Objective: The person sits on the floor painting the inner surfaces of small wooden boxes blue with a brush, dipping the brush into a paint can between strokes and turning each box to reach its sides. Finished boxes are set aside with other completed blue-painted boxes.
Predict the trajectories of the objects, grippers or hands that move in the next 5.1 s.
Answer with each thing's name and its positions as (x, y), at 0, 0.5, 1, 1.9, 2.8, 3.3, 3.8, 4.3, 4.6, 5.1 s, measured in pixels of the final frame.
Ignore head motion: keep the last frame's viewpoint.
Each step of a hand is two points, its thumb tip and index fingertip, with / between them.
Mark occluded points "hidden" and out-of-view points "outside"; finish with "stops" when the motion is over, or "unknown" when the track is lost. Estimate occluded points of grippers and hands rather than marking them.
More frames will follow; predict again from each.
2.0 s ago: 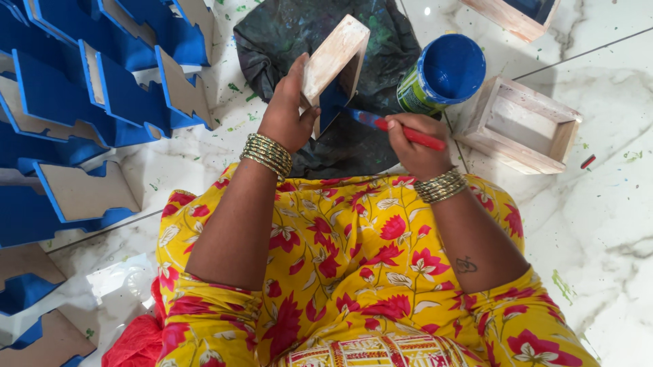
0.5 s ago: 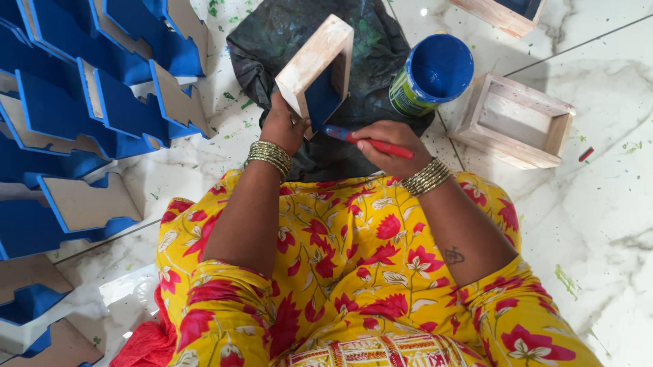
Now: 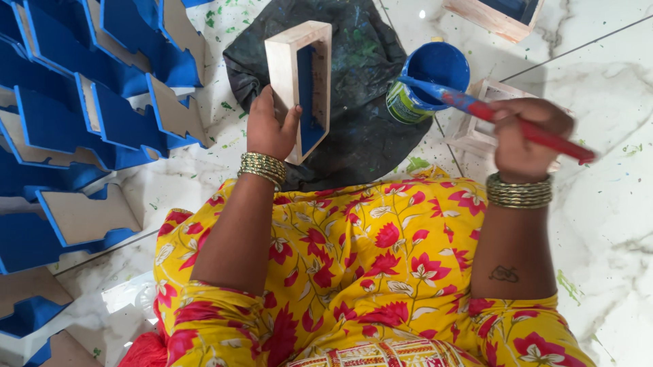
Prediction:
small wooden box with blue interior: (300, 90) (316, 87) (322, 86) (316, 104) (320, 92) (324, 91) (327, 90) stops
red-handled paintbrush: (494, 117) (528, 107) (483, 95) (509, 101) (528, 108) (464, 116) (362, 153) (362, 160) (365, 161) (366, 165)
left hand: (297, 108)/(272, 84) (305, 129)/(280, 80) (306, 129)/(287, 87) (298, 138)/(281, 123) (305, 126)/(286, 105) (305, 126)/(285, 98) stops
right hand: (503, 111)/(496, 112) (550, 96)/(541, 100) (494, 87)/(490, 89) (528, 94)/(520, 95) (555, 103)/(549, 104) (499, 107)/(490, 109) (362, 155)/(359, 151) (363, 167)/(359, 162) (369, 168)/(364, 164) (372, 173)/(368, 169)

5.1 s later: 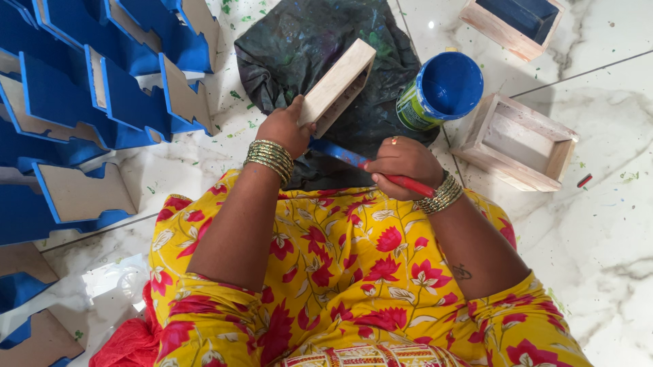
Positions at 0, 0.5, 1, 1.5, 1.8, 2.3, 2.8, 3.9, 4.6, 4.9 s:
red-handled paintbrush: (370, 167) (369, 161) (375, 154) (380, 152) (381, 155) (380, 154) (373, 155) (375, 150) (384, 150) (368, 153)
right hand: (375, 176)/(371, 172) (365, 171)/(360, 157) (371, 158)/(368, 149) (375, 156)/(373, 146) (378, 156)/(377, 148) (377, 154)/(375, 146) (369, 157)/(368, 150) (373, 152)/(372, 146) (381, 151)/(381, 144) (362, 157)/(362, 150)

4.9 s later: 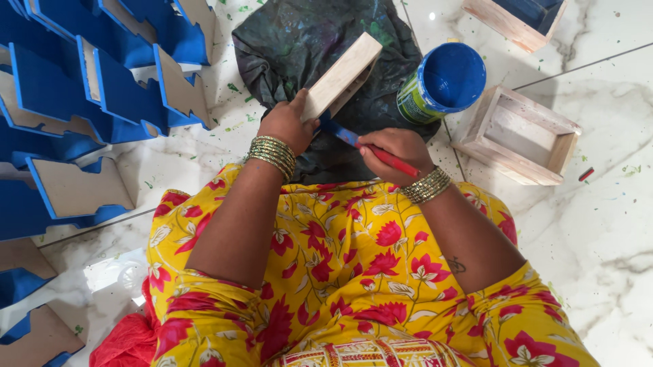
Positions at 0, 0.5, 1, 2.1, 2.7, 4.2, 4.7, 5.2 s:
small wooden box with blue interior: (343, 80) (343, 80) (343, 80) (334, 83) (334, 86) (325, 83) (321, 86) (318, 87)
red-handled paintbrush: (367, 147) (371, 154) (370, 154) (374, 135) (528, 124) (517, 118) (501, 119) (498, 120)
left hand: (317, 123)/(303, 86) (317, 122)/(304, 86) (317, 123)/(302, 85) (304, 139)/(293, 112) (306, 140)/(288, 118) (290, 121)/(282, 87) (290, 119)/(275, 84) (287, 120)/(271, 83)
right hand: (362, 151)/(361, 144) (368, 157)/(365, 149) (365, 157)/(363, 148) (368, 138)/(368, 132) (536, 122)/(532, 122) (546, 120)/(540, 115) (528, 121)/(521, 119) (524, 121)/(517, 118)

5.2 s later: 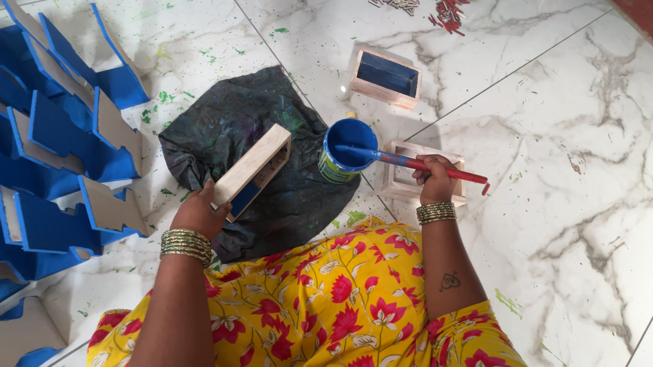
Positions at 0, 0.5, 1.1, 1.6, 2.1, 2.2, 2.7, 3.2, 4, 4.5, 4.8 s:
small wooden box with blue interior: (253, 170) (252, 170) (263, 164) stops
red-handled paintbrush: (411, 163) (403, 155) (351, 190) (306, 196) (307, 199) (308, 201) (309, 196) (311, 191) (321, 188) (322, 193) (320, 201)
right hand: (431, 160)/(425, 158) (436, 158)/(427, 156) (354, 186)/(350, 181) (300, 196)/(299, 191) (301, 199)/(300, 195) (302, 201)/(300, 198) (304, 196)/(304, 194) (306, 192)/(306, 188) (314, 188)/(314, 184) (316, 192)/(315, 188) (315, 200)/(314, 196)

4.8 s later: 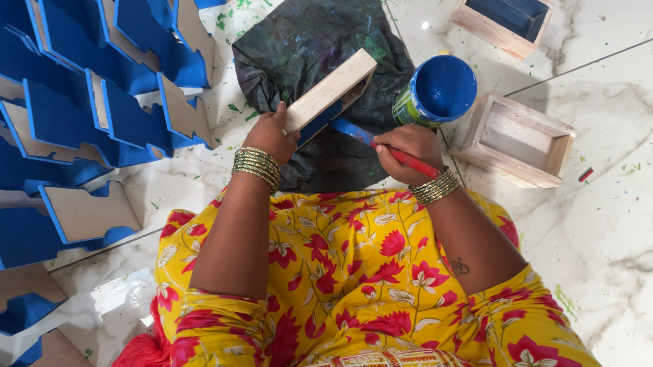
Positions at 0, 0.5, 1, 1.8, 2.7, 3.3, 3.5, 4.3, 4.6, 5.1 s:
red-handled paintbrush: (385, 148) (385, 150) (374, 153) (376, 137) (378, 129) (381, 133) (386, 142) (391, 125) (400, 137) (486, 114)
right hand: (378, 146)/(379, 142) (379, 148)/(378, 143) (366, 154)/(363, 148) (371, 138)/(371, 132) (373, 128)/(373, 122) (376, 133)/(376, 128) (381, 140)/(381, 133) (383, 120)/(384, 113) (399, 134)/(398, 130) (492, 102)/(490, 105)

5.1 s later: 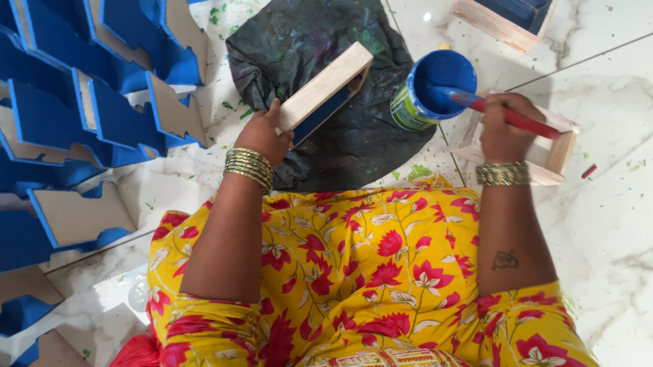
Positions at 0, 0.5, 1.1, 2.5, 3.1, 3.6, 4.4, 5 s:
small wooden box with blue interior: (324, 93) (319, 93) (311, 98) (312, 105) (318, 108) stops
red-handled paintbrush: (488, 109) (514, 109) (541, 121) (482, 119) (396, 135) (398, 133) (397, 136) (397, 140)
left hand: (291, 135)/(274, 96) (286, 131)/(271, 96) (290, 107)/(252, 65) (290, 102)/(279, 65) (294, 107)/(285, 68) (299, 108)/(289, 71) (299, 111)/(290, 74) (302, 113)/(293, 75)
right hand: (494, 97)/(491, 100) (529, 103)/(522, 103) (556, 117)/(559, 115) (504, 110)/(501, 109) (395, 124)/(392, 127) (393, 123)/(390, 128) (392, 122)/(390, 130) (396, 127)/(391, 133)

